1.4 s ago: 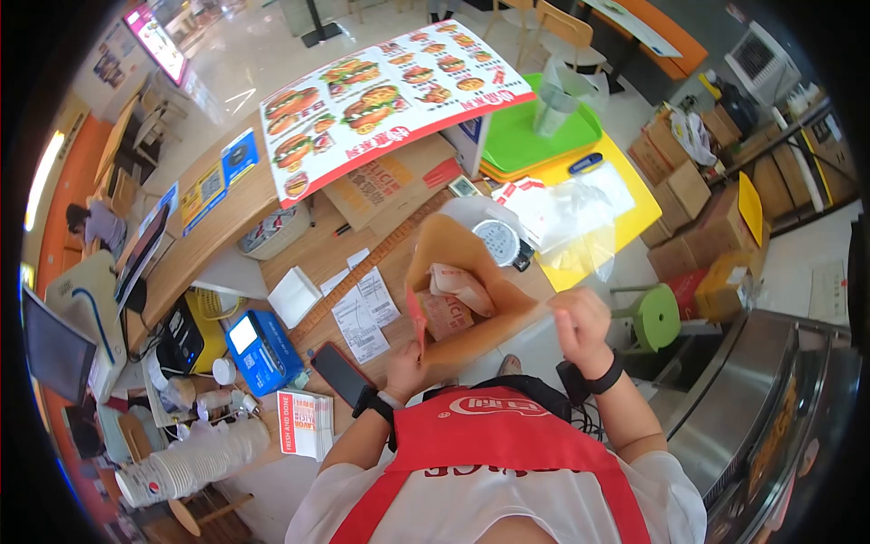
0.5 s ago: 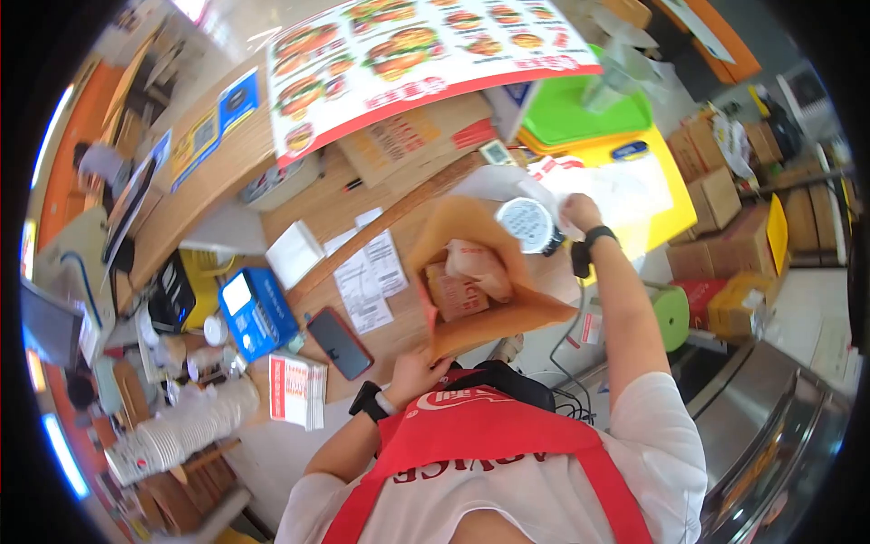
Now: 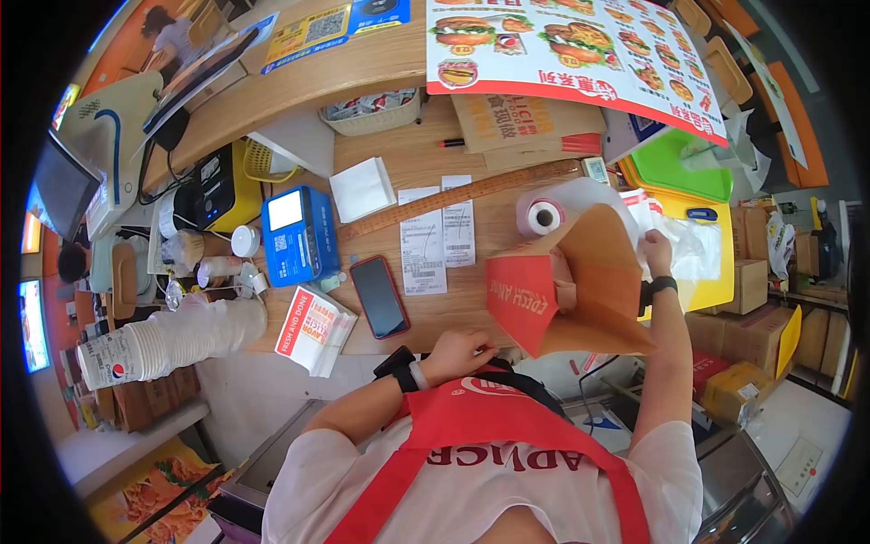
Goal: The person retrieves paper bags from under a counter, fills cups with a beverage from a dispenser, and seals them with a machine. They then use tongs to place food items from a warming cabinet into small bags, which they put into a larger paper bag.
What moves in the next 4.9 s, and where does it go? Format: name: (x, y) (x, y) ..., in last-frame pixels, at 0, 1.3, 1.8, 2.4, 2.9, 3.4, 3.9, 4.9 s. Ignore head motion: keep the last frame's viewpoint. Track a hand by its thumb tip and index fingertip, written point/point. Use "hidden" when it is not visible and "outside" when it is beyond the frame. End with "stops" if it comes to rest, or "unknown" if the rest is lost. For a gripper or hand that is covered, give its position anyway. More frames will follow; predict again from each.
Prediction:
small white paper bag: (643, 218) (727, 497) (750, 490) (755, 492) (753, 494) (744, 516) (734, 525) (732, 528)
round fried food ball: hidden hidden hidden outside outside outside outside (704, 536)
left hand: (493, 352)/(487, 348) (699, 469)/(700, 472) (741, 458)/(731, 463) (744, 466)/(729, 478) (742, 468)/(727, 482) (739, 485)/(723, 496) (729, 495)/(713, 507) (726, 501)/(709, 514)
right hand: (639, 240)/(642, 238) (689, 496)/(695, 485) (707, 514)/(709, 512) (681, 539)/(680, 543) outside unknown

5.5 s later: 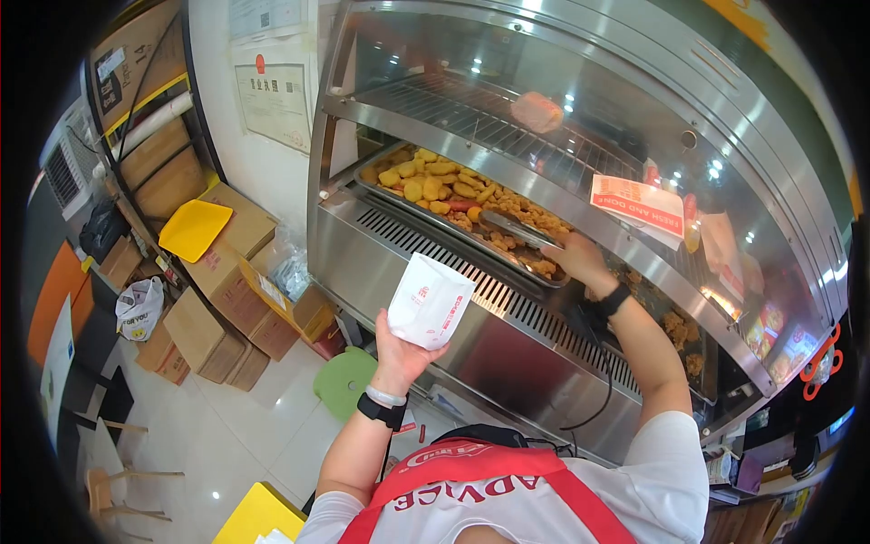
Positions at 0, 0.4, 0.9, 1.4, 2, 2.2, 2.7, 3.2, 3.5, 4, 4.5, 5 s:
small white paper bag: (430, 302) (452, 291) (439, 298) (415, 311) (417, 305) (412, 302) (493, 324) (494, 339) (458, 347) (417, 367) (414, 457) outside
metal tongs: (523, 230) (523, 225) (524, 216) (481, 203) (464, 205) (491, 210) (605, 304) (817, 147) (816, 144) (812, 136) hidden hidden
warming cabinet glass door: (578, 156) (578, 156) (578, 156) (578, 156) (578, 156) (578, 156) (578, 156) (578, 156) (578, 156) (611, 158) (542, 303) hidden
left hand: (386, 308)/(423, 297) (409, 297)/(445, 286) (396, 305)/(433, 294) (375, 321)/(410, 304) (372, 313)/(408, 297) (371, 311)/(407, 295) (457, 314)/(494, 315) (454, 327)/(494, 328) (415, 337)/(459, 333) (366, 359)/(416, 348) (364, 484)/(395, 447) outside
right hand: (544, 249)/(558, 252) (553, 254)/(562, 258) (540, 231)/(548, 227) (503, 222)/(509, 212) (484, 225)/(494, 214) (520, 230)/(528, 226) (648, 351)/(665, 348) (823, 157)/(830, 166) (783, 121)/(789, 122) (679, 181)/(699, 176) (547, 363)/(529, 346) outside

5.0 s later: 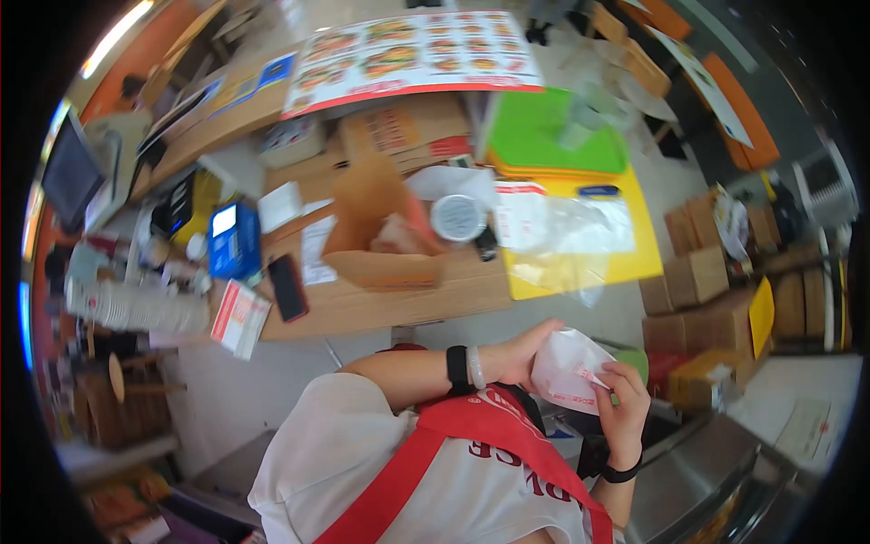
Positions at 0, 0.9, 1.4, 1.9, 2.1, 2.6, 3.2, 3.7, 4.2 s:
large brown and red paper bag: (381, 234) (391, 251) (393, 264) (399, 262) (405, 266) (411, 286) (414, 291) (412, 290) (423, 293)
small white paper bag: (571, 370) (387, 242) hidden hidden hidden hidden hidden hidden hidden
left hand: (562, 324)/(578, 348) (326, 295)/(330, 279) (333, 297)/(337, 281) (337, 295)/(337, 281) (335, 297)/(338, 281) (340, 301)/(339, 289) (342, 301)/(339, 294) (340, 309)/(339, 299) (338, 309)/(335, 301)
right hand: (601, 388)/(608, 375) (397, 231)/(398, 229) (376, 268)/(380, 271) (386, 269)/(390, 272) (402, 276)/(404, 277) (409, 294)/(420, 294) (426, 298)/(431, 287) (413, 289)/(416, 289) (442, 230)/(447, 221)

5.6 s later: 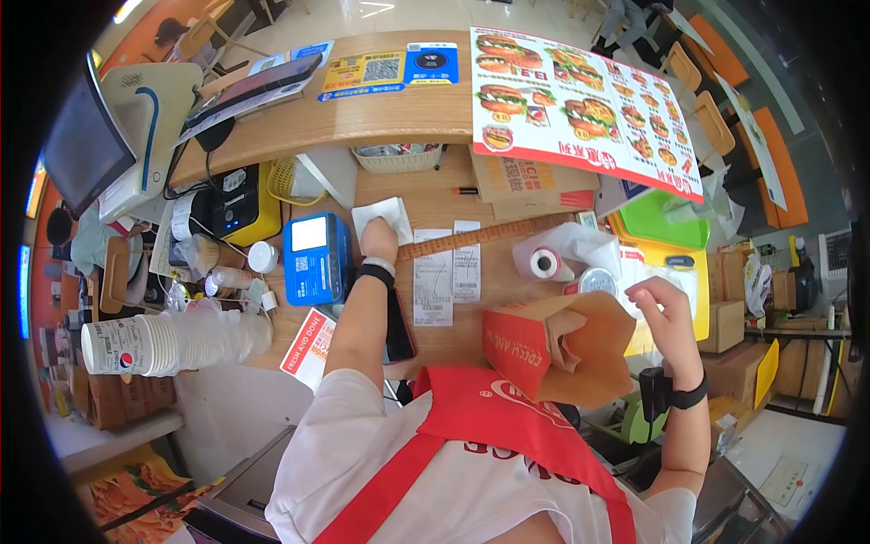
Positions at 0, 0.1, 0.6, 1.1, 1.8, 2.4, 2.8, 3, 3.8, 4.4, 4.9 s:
white napkin: (382, 218) (382, 217) (542, 241) (625, 235) (526, 257) (653, 267) (632, 263) (558, 304) (541, 358) (505, 380) (726, 362)
sauce packets: hidden hidden hidden hidden (562, 244) (691, 264) (671, 267) (599, 320) hidden hidden hidden
clear plastic glove: hidden hidden hidden hidden hidden hidden (250, 180) (254, 225) (489, 348) (476, 323) (688, 395)
bunch of clear plastic gloves: hidden hidden hidden hidden hidden hidden (248, 181) (244, 229) (444, 354) (388, 321) (298, 192)
left hand: (385, 229)/(382, 228) (385, 227)/(383, 228) (499, 209)/(505, 204) (398, 128)/(392, 121) (322, 188)/(328, 188) (291, 138)/(300, 136) (253, 188)/(256, 179) (240, 249)/(239, 227) (459, 416)/(468, 345) (422, 319)/(435, 292) (261, 180)/(277, 172)
right hand: (636, 293)/(634, 294) (641, 276)/(637, 279) (569, 251)/(556, 225) (649, 255)/(643, 222) (571, 269)/(565, 254) (688, 280)/(679, 269) (660, 288)/(656, 270) (605, 332)/(597, 305) (574, 371)/(576, 366) (550, 359)/(549, 353) (681, 316)/(687, 300)

